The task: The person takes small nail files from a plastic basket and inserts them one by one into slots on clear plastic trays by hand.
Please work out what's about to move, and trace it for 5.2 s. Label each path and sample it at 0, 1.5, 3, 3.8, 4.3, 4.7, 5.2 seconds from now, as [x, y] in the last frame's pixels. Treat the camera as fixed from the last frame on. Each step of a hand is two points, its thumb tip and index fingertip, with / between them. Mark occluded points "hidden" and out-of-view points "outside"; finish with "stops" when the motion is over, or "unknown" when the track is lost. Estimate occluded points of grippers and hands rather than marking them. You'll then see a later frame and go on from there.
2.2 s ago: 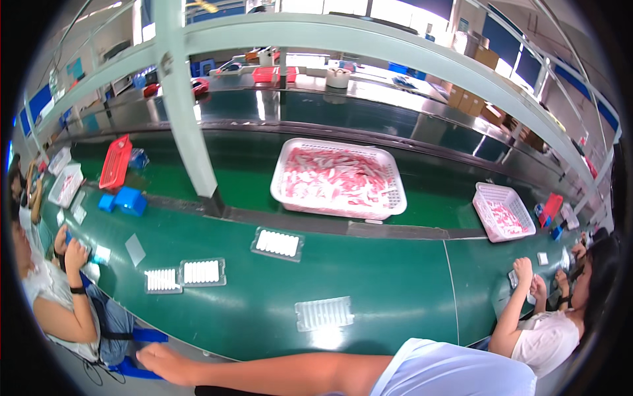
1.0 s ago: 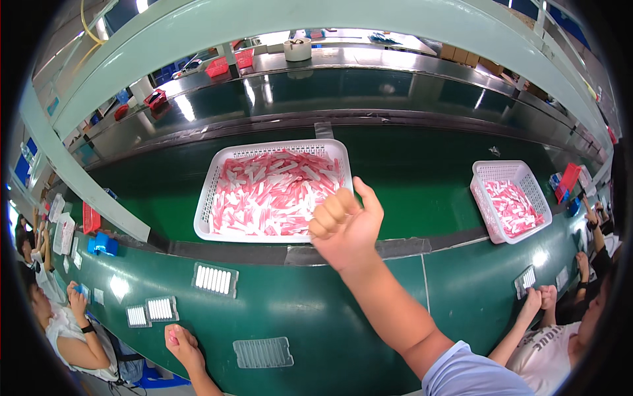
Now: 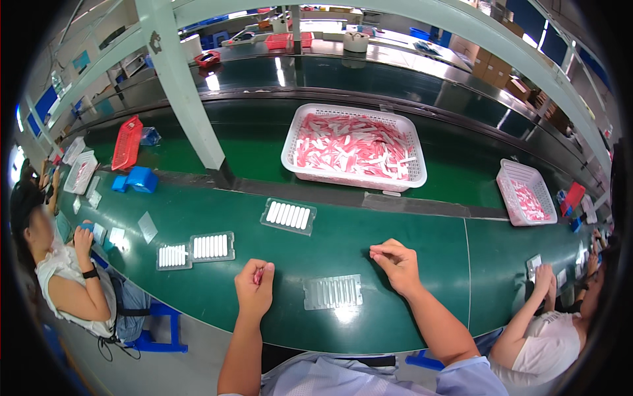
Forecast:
bunch of pink and white nail files: [258, 278] [279, 301] [257, 280] [256, 279] [255, 278] [257, 280] [256, 287]
small blue nail file: hidden hidden [454, 136] [523, 45] hidden hidden hidden
pink and white nail file: hidden [358, 276] hidden hidden [533, 59] [363, 262] [333, 294]
left hand: [271, 265]/[269, 273] [304, 293]/[303, 290] [282, 277]/[285, 278] [271, 262]/[273, 262] [272, 269]/[273, 270] [275, 271]/[272, 270] [278, 275]/[277, 270]
right hand: [376, 259]/[370, 250] [358, 282]/[358, 262] [459, 150]/[461, 141] [525, 38]/[523, 34] [525, 72]/[523, 66] [370, 260]/[364, 270] [338, 298]/[338, 292]

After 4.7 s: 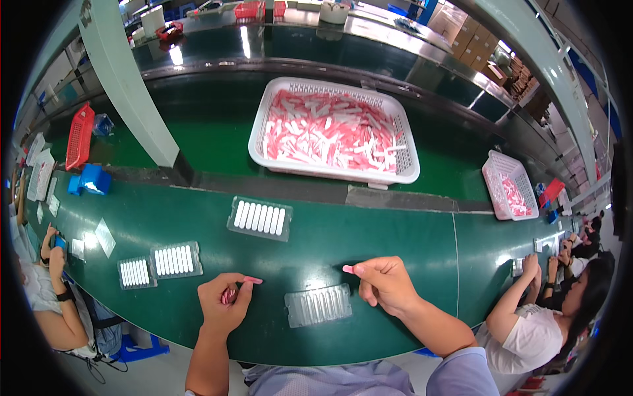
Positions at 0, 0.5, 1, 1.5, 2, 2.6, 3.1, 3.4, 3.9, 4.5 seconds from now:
bunch of pink and white nail files: [229, 294] [230, 304] [231, 302] [224, 303] [251, 320] [255, 318] [282, 331] [257, 325] [289, 331] [269, 324]
pink and white nail file: [350, 269] [318, 305] [299, 308] stops
pink and white nail file: [252, 280] [254, 284] [253, 284] [260, 294] [289, 305] [304, 306] stops
pink and white nail file: hidden hidden hidden hidden hidden [268, 312] [301, 328] [309, 307] stops
pink and white nail file: hidden hidden hidden hidden hidden hidden hidden hidden [307, 331] [323, 304]
left hand: [249, 281]/[245, 281] [253, 287]/[252, 283] [253, 286]/[251, 283] [253, 293]/[251, 290] [279, 313]/[276, 308] [271, 322]/[281, 305] [299, 334]/[313, 324] [274, 332]/[284, 313] [304, 339]/[322, 323] [286, 331]/[301, 311]
right hand: [359, 268]/[352, 278] [324, 309]/[324, 303] [306, 343]/[304, 311] [302, 311]/[292, 289] [304, 302]/[295, 299] [321, 332]/[312, 314] [310, 316]/[308, 312] [326, 321]/[323, 314] [304, 322]/[301, 312] [331, 314]/[327, 297]

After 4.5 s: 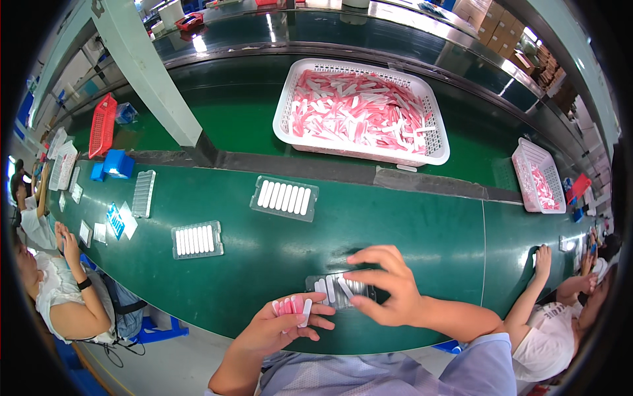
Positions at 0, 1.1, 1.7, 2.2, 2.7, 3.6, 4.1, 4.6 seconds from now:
bunch of pink and white nail files: [288, 307] [313, 313] [311, 320] [307, 311] [311, 318] [300, 316] [303, 318] [321, 320]
pink and white nail file: [306, 313] [333, 320] [356, 300] [366, 271] [362, 271] hidden hidden [351, 293]
left hand: [305, 315]/[322, 295] [328, 322]/[349, 305] [329, 332]/[347, 313] [329, 305]/[326, 299] [328, 307]/[329, 295] [317, 304]/[317, 295] [317, 303]/[320, 297] [333, 306]/[337, 299]
right hand: [352, 299]/[350, 280] [345, 311]/[341, 298] [363, 296]/[362, 294] [379, 262]/[377, 264] [375, 264]/[374, 268] [341, 281]/[336, 277] [352, 307]/[339, 287] [365, 306]/[346, 290]

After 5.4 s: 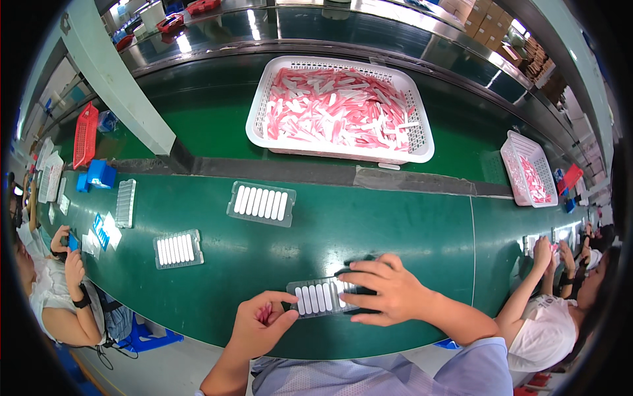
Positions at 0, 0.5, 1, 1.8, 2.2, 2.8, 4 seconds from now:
bunch of pink and white nail files: [264, 314] [294, 319] [283, 317] [302, 321] [289, 320] [344, 325] [335, 319]
pink and white nail file: hidden [311, 323] [343, 294] [355, 292] [362, 291] [364, 289] hidden
pink and white nail file: hidden hidden [294, 317] [315, 318] [355, 275] [362, 276] [345, 299]
left hand: [293, 313]/[295, 299] [312, 328]/[332, 306] [299, 326]/[318, 306] [322, 330]/[338, 305] [310, 327]/[316, 322] [346, 324]/[352, 302] [336, 308]/[332, 314]
right hand: [355, 319]/[345, 298] [329, 319]/[324, 303] [350, 291]/[351, 289] [324, 320]/[316, 309] [372, 280]/[370, 275] [373, 281]/[375, 276] [353, 305]/[358, 297]

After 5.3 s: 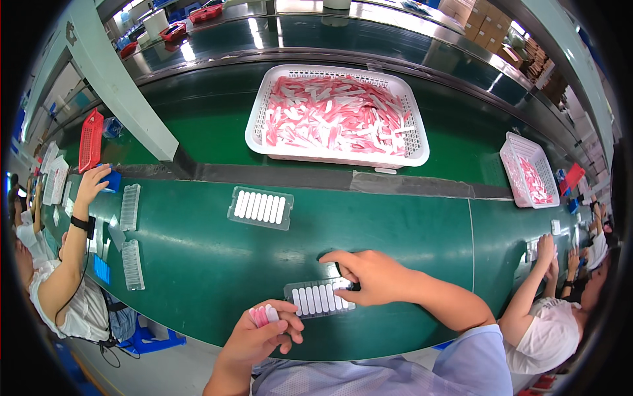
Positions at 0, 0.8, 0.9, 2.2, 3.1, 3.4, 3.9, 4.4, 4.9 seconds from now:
clear plastic slotted tray: [319, 297] [330, 217] [325, 215] [198, 202] stops
clear tray filled with nail files: [260, 208] [263, 206] [259, 205] [156, 205] stops
clear plastic slotted tray: [133, 264] [134, 263] [134, 264] [244, 284] [337, 266] [347, 270] stops
clear plastic slotted tray: [130, 207] [130, 207] [130, 207] [135, 213] [204, 273] [286, 279] [285, 269] stops
bunch of pink and white nail files: [263, 316] [142, 286] [142, 288] [136, 222] [183, 293] [259, 291] [243, 277] [257, 309] [249, 314]
left hand: [282, 323]/[293, 306] [155, 278]/[142, 275] [154, 280]/[137, 276] [150, 222]/[136, 230] [203, 288]/[182, 266] [287, 292]/[257, 270] [264, 284]/[268, 274] [271, 320]/[288, 290] [264, 320]/[285, 294]
right hand: [342, 296]/[327, 264] [346, 243]/[348, 200] [342, 240]/[344, 197] [282, 301]/[278, 286] [357, 287]/[356, 272] [367, 289]/[357, 263] [365, 291]/[356, 257] [293, 314]/[283, 292] [273, 321]/[263, 312]

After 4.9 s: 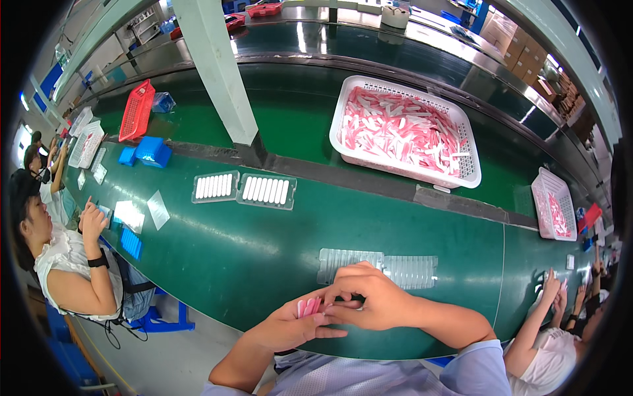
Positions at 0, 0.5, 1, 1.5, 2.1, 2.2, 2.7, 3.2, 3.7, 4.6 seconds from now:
bunch of pink and white nail files: [309, 307] [313, 309] [309, 307] [301, 311] [302, 312] [302, 313] [295, 307] [300, 309] [293, 307] [303, 307]
pink and white nail file: hidden [334, 301] [322, 309] [318, 309] [320, 304] [321, 304] [332, 269] stops
pink and white nail file: hidden hidden hidden hidden hidden hidden [312, 304] [320, 299] [336, 268] [335, 268]
pink and white nail file: hidden hidden hidden hidden hidden hidden hidden hidden [306, 302] [342, 271]
left hand: [326, 313]/[345, 290] [324, 312]/[341, 319] [318, 301]/[338, 304] [312, 303]/[334, 302] [318, 309]/[335, 307] [318, 309]/[336, 310] [307, 304]/[324, 297] [315, 301]/[331, 293] [307, 303]/[318, 293] [316, 303]/[330, 296]
right hand: [335, 315]/[328, 306] [350, 298]/[338, 286] [338, 304]/[326, 298] [328, 306]/[327, 296] [327, 301]/[325, 292] [325, 305]/[323, 298] [330, 274]/[331, 264] [330, 294]/[332, 288] [337, 287]/[347, 278] [344, 295]/[347, 278]

